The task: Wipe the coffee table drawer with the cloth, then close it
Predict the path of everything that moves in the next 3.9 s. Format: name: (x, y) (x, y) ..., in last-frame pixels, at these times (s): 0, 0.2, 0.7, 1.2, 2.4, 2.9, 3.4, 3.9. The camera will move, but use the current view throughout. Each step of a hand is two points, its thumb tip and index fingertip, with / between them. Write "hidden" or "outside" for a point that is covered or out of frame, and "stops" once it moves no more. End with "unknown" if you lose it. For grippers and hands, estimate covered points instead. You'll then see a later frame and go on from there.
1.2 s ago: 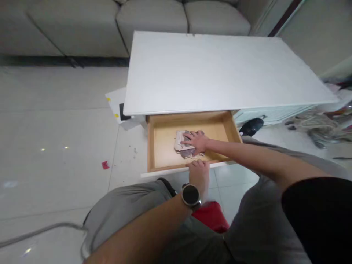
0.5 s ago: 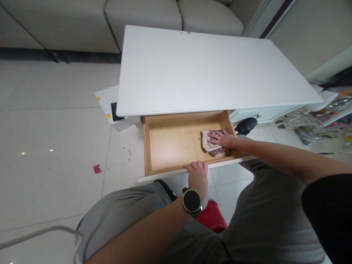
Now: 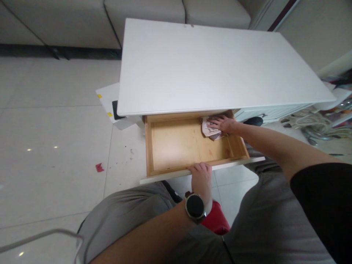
purple and cream patterned cloth: (214, 128) (214, 127) (199, 128) (169, 132) (178, 150) (220, 142) (218, 131) (216, 125)
right hand: (221, 134)/(208, 126) (220, 133)/(208, 127) (206, 134)/(193, 130) (175, 139)/(162, 132) (181, 160)/(169, 152) (224, 152)/(213, 143) (221, 140)/(211, 131) (221, 135)/(210, 126)

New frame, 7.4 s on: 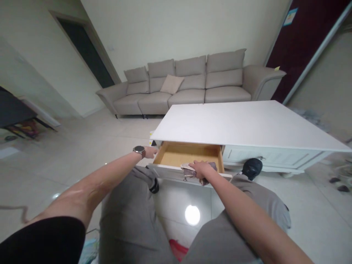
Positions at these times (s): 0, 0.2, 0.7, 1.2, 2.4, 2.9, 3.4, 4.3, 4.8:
purple and cream patterned cloth: (198, 172) (184, 169) (155, 164) (161, 166) (209, 167) (186, 158) (169, 155) (163, 157) (183, 173)
left hand: (152, 158)/(156, 156) (143, 156)/(146, 154) (141, 169)/(144, 168) (146, 162)/(152, 161) unknown
right hand: (196, 176)/(189, 167) (183, 174)/(176, 166) (149, 166)/(147, 162) (161, 173)/(157, 164) (212, 172)/(204, 164) (184, 162)/(179, 155) (165, 157)/(163, 153) (156, 166)/(155, 165) (179, 184)/(179, 183)

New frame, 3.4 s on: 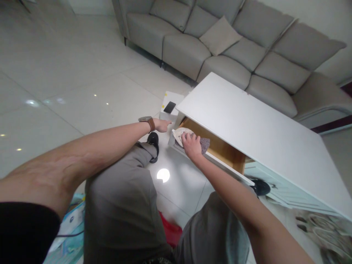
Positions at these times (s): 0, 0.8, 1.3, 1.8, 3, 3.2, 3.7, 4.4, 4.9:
purple and cream patterned cloth: (190, 140) (182, 138) (187, 160) (228, 181) (244, 182) (243, 183) (218, 174) (222, 175) (213, 155)
left hand: (165, 132)/(173, 123) (168, 125)/(172, 121) (177, 135)/(179, 135) (178, 136)/(180, 135) (178, 137)/(179, 134) (179, 137)/(179, 134) (178, 139)/(179, 134) (177, 136)/(178, 133) (176, 136)/(179, 134)
right hand: (186, 141)/(183, 133) (171, 145)/(169, 142) (180, 168)/(180, 166) (223, 188)/(218, 186) (237, 191)/(231, 189) (238, 191)/(231, 188) (212, 179)/(212, 182) (214, 181)/(210, 181) (211, 161)/(203, 155)

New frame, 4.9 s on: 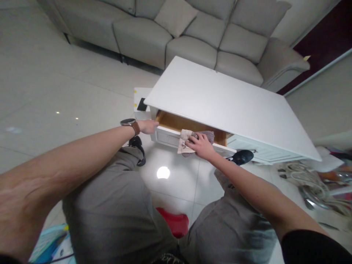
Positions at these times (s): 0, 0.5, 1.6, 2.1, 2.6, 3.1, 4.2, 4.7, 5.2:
purple and cream patterned cloth: (195, 141) (164, 133) (197, 122) (188, 129) (149, 106) (135, 124) (141, 131) (143, 134) (145, 142)
left hand: (154, 132)/(158, 130) (146, 128)/(154, 123) (197, 121)/(193, 113) (194, 122)/(189, 118) (153, 102)/(147, 98) (142, 118)/(141, 114) unknown
right hand: (194, 147)/(186, 143) (164, 139)/(158, 133) (224, 108)/(207, 111) (199, 124)/(206, 113) (201, 141)/(200, 137) (201, 143)/(198, 140) stops

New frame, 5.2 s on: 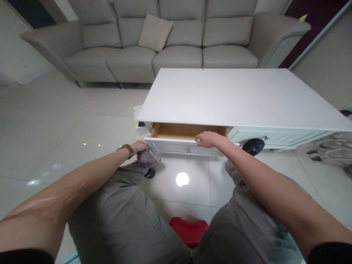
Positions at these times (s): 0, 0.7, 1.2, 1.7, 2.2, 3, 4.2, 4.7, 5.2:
purple and cream patterned cloth: (147, 155) (154, 137) (181, 141) (182, 143) (176, 142) (222, 145) (239, 155) (229, 153) (219, 150)
left hand: (151, 149)/(149, 147) (160, 142)/(162, 141) (192, 149)/(193, 137) (166, 133)/(169, 133) (154, 141)/(156, 141) (159, 140)/(158, 141) (161, 142)/(160, 142) (163, 142)/(161, 143) (164, 143)/(163, 141)
right hand: (199, 145)/(197, 142) (200, 143)/(197, 139) (200, 147)/(191, 138) (185, 157)/(175, 136) (178, 151)/(172, 135) (224, 155)/(219, 142) (239, 155)/(240, 155) unknown

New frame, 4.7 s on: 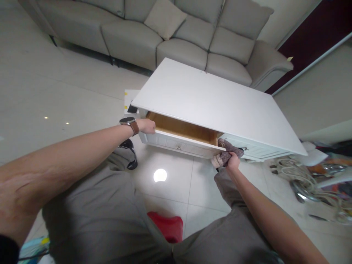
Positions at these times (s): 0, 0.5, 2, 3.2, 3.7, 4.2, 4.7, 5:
purple and cream patterned cloth: (215, 156) (207, 152) (190, 159) (237, 90) (218, 114) stops

